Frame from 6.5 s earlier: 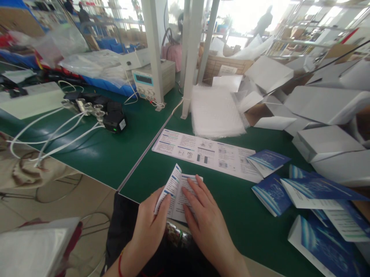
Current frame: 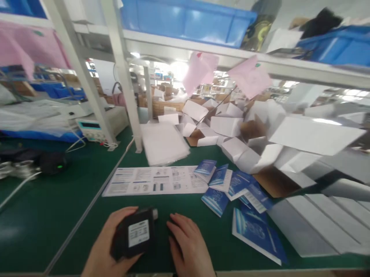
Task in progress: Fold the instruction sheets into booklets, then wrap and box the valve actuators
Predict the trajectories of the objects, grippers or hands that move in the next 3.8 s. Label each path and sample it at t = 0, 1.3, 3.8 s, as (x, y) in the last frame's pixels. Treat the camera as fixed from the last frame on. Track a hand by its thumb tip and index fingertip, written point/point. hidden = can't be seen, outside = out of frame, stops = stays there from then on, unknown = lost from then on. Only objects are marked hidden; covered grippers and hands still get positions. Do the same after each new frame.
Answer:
black valve actuator with cable: (134, 233) (153, 234) (148, 216)
left hand: (141, 241)/(135, 216) (152, 246)/(144, 219) (159, 216)/(146, 202)
right hand: (175, 237)/(165, 226) (161, 253)/(169, 216) (182, 227)/(181, 251)

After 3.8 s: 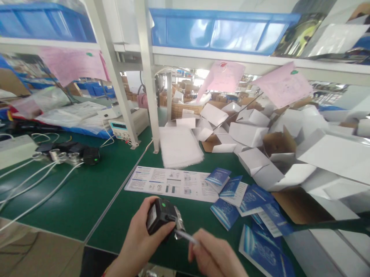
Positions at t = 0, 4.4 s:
black valve actuator with cable: (162, 217) (179, 239)
left hand: (171, 220)/(161, 204) (173, 252)/(186, 255)

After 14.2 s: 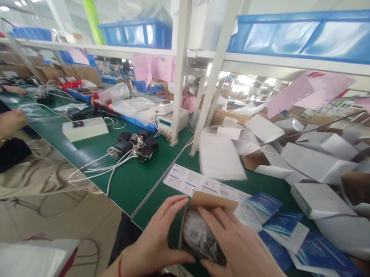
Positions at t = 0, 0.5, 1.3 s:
black valve actuator with cable: (202, 235) (214, 235) (200, 232)
bubble wrap bag: (201, 234) (213, 231) (200, 230)
small white cardboard box: (203, 227) (212, 227) (202, 230)
left hand: (194, 261)/(189, 206) (212, 247)/(211, 245) (197, 249)/(186, 204)
right hand: (215, 248)/(201, 212) (207, 249)/(214, 226) (226, 236)/(210, 214)

